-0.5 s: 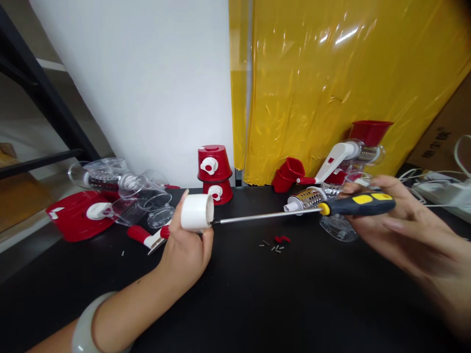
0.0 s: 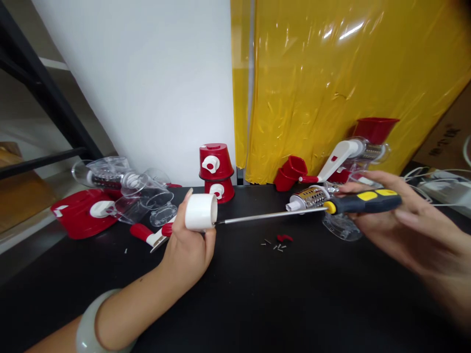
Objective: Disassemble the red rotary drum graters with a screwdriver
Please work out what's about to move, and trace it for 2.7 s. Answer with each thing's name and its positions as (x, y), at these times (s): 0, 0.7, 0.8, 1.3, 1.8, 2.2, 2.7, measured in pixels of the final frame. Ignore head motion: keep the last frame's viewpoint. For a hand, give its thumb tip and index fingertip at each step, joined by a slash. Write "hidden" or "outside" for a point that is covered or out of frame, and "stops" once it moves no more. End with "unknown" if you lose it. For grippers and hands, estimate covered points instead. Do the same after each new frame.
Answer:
black and yellow screwdriver: (325, 209) (329, 210) (334, 209) stops
white crank arm with red grip: (197, 215) (204, 217) (210, 218) (212, 217) (216, 217) (219, 217) (228, 219)
left hand: (206, 220)/(193, 194) (210, 221)/(206, 197) (211, 223)/(208, 196) (212, 224)/(209, 195) (213, 226)/(212, 192) (216, 227)/(216, 194) (220, 229)/(225, 198)

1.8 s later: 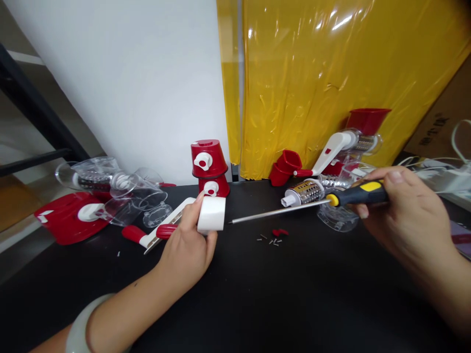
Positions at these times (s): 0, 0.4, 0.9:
white crank arm with red grip: (208, 216) (212, 216) (221, 217)
left hand: (206, 224)/(203, 190) (209, 225)/(207, 192) (213, 227)/(217, 196)

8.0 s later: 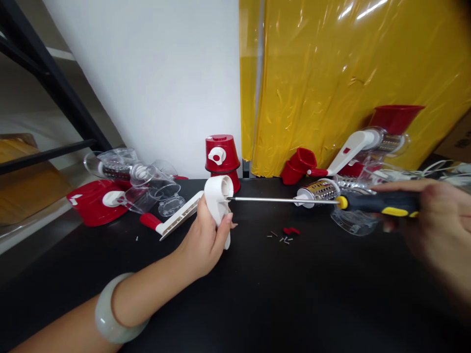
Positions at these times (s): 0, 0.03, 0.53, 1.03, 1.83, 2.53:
black and yellow screwdriver: (339, 202) (338, 201) (333, 202) (345, 192) (342, 200) (341, 207)
white crank arm with red grip: (219, 206) (219, 206) (217, 205) (220, 206) (240, 212) (248, 213)
left hand: (228, 217)/(225, 201) (228, 217)/(226, 202) (228, 217)/(225, 204) (230, 218)/(226, 201) (231, 223)/(242, 195) (261, 233)/(252, 215)
right hand: (427, 181)/(379, 186) (422, 182)/(388, 184) (420, 177)/(375, 186) (402, 173)/(407, 176) unknown

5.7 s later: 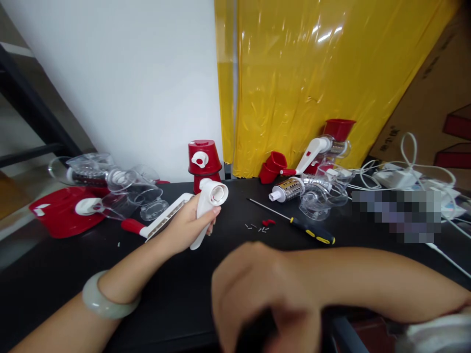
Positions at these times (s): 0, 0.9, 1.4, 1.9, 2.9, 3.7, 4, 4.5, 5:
white crank arm with red grip: (207, 206) (223, 220) (221, 218) (206, 209) (212, 203) (217, 205) (205, 200) (143, 180) (134, 181)
white crank cover plate: hidden hidden hidden (234, 207) (238, 204) (239, 203) (242, 193) (198, 231) (156, 238)
left hand: (221, 207)/(214, 210) (227, 234)/(228, 206) (220, 226)/(221, 206) (214, 218)/(216, 198) (218, 210)/(217, 192) (220, 209)/(221, 188) (206, 199)/(209, 188) (114, 156)/(141, 154) (109, 150)/(148, 157)
right hand: (231, 349)/(247, 319) (225, 216)/(229, 226) (227, 212)/(234, 223) (235, 201)/(242, 215) (226, 223)/(226, 211) (230, 220)/(229, 207) (241, 203)/(230, 198) (205, 234)/(196, 230) (169, 234)/(170, 226)

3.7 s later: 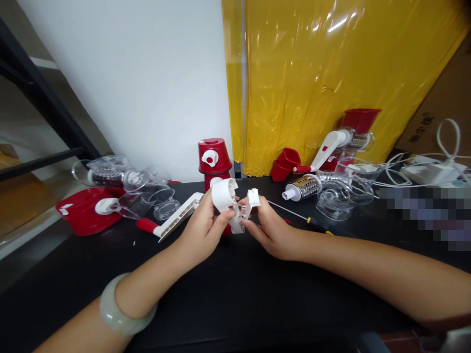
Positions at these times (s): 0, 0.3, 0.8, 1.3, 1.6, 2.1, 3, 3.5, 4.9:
white crank arm with red grip: (228, 203) (216, 198) (154, 178) (145, 179) (168, 191) (221, 201) (228, 205) (228, 203) (223, 200)
white crank cover plate: (252, 201) (256, 190) (209, 230) (168, 236) stops
left hand: (232, 207)/(233, 185) (217, 196)/(219, 186) (125, 154)/(151, 152) (120, 147)/(157, 154) (154, 158)/(189, 171) (217, 201)/(222, 185) (232, 212)/(224, 189) (233, 213)/(226, 190) (223, 204)/(222, 186)
right hand: (243, 219)/(241, 205) (254, 201)/(242, 195) (217, 233)/(207, 229) (181, 233)/(182, 225) (198, 214)/(197, 211) (228, 204)/(226, 204) (231, 215)/(235, 210) (230, 218)/(233, 210) (232, 211)/(238, 209)

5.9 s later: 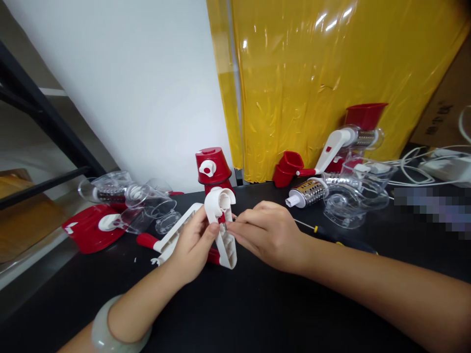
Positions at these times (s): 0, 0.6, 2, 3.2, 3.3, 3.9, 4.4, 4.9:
white crank arm with red grip: (222, 227) (222, 227) (224, 218) (215, 216) (215, 216) (212, 219) (221, 216) (228, 215)
left hand: (217, 222)/(226, 207) (217, 221)/(225, 209) (225, 218)/(224, 200) (217, 222)/(206, 201) (218, 223)/(206, 201) (223, 231)/(209, 207) (229, 227)/(223, 198) (235, 227)/(228, 198)
right hand: (231, 233)/(232, 232) (233, 234)/(232, 232) outside/(312, 344) (222, 216)/(222, 213) (219, 222)/(219, 218) (223, 228)/(229, 226) (222, 217)/(228, 217) (226, 213)/(233, 209)

